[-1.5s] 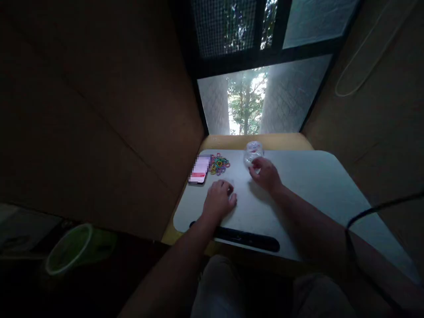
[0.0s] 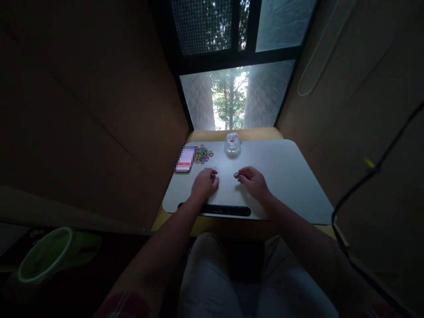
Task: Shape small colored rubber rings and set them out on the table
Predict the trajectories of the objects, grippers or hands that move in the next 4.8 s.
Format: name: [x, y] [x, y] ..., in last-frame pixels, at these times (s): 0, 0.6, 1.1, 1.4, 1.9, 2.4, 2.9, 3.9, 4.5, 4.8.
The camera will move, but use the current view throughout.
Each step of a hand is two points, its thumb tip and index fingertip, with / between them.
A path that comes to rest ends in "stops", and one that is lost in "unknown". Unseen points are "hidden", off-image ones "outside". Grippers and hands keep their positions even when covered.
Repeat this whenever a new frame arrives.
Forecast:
small black rubber ring: [237, 175] [245, 188] stops
left hand: [218, 179]/[217, 175] [245, 191]/[242, 190] [242, 189]/[240, 189] [243, 189]/[240, 189] [244, 189]/[241, 189] [242, 187]/[240, 190] [242, 189]/[241, 189] [242, 187]/[241, 190] [242, 194]/[242, 185] [244, 195]/[244, 187]
right hand: [238, 176]/[239, 173] [246, 189]/[248, 187] [245, 189]/[244, 186] [244, 189]/[243, 189] [246, 189]/[245, 189] [245, 188]/[246, 189] stops

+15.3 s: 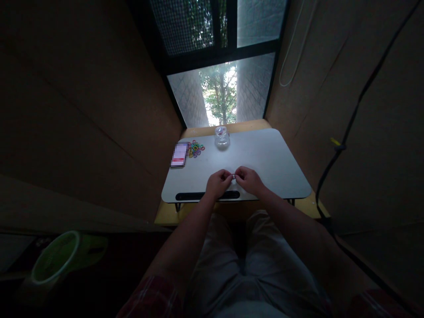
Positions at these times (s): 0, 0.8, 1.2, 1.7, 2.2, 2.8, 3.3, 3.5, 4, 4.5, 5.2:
small black rubber ring: [234, 176] [234, 176] [234, 176] [233, 175] [234, 174] [240, 167] [237, 171] [235, 175] [250, 151] [252, 146] [242, 146]
left hand: [232, 177]/[231, 178] [232, 176]/[231, 176] [232, 177]/[231, 178] [231, 174]/[230, 176] [232, 175]/[230, 175] [231, 175]/[229, 174] [232, 175]/[230, 173] [235, 178]/[231, 169] [231, 177]/[231, 173] stops
right hand: [236, 177]/[236, 178] [235, 176]/[236, 177] [235, 175]/[234, 178] [234, 176]/[233, 175] [235, 175]/[234, 177] [241, 169]/[241, 170] [239, 172]/[241, 175] [236, 175]/[239, 177] [252, 150]/[253, 152] [256, 150]/[254, 147] [244, 158]/[243, 147]

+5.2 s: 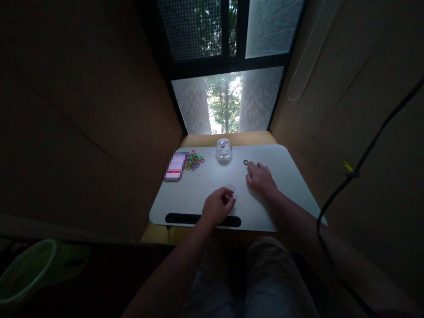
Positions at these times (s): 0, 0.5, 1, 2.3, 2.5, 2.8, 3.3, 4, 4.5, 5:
small thin white stick: [229, 197] [221, 192] hidden [189, 173] [190, 173] hidden hidden hidden hidden [190, 171]
left hand: [233, 200]/[232, 195] [226, 193]/[224, 188] [202, 172]/[193, 165] [193, 173]/[191, 167] [195, 173]/[190, 166] [196, 172]/[191, 166] [199, 171]/[198, 168] [195, 170]/[193, 163] [196, 167]/[194, 167] [193, 170]/[194, 167]
right hand: [248, 176]/[247, 163] [243, 193]/[245, 180] stops

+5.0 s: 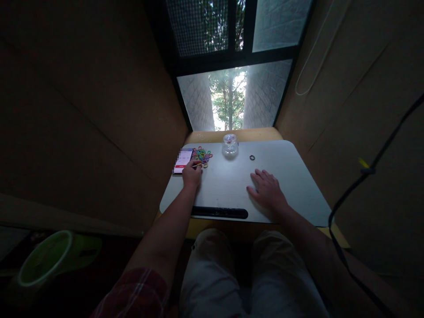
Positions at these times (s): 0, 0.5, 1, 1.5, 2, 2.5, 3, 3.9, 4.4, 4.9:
small yellow-orange rubber ring: hidden hidden hidden [201, 166] [214, 175] [238, 189] stops
small thin white stick: [197, 166] hidden hidden hidden [212, 175] hidden hidden hidden [236, 194] [234, 192]
left hand: [200, 165]/[201, 162] [206, 167]/[204, 169] [206, 168]/[204, 169] [206, 167]/[204, 168] [216, 177]/[215, 176] [239, 189]/[238, 188] [240, 193]/[238, 191] [241, 192]/[238, 190] [242, 197]/[239, 191] [238, 195]/[241, 187]
right hand: [249, 187]/[252, 175] [250, 187]/[251, 176] [250, 187]/[251, 176] [249, 188]/[251, 176] [250, 188]/[251, 177] [241, 192]/[238, 189] [241, 191]/[241, 192] [241, 192]/[241, 190] [243, 191]/[241, 193] [242, 191]/[242, 194]

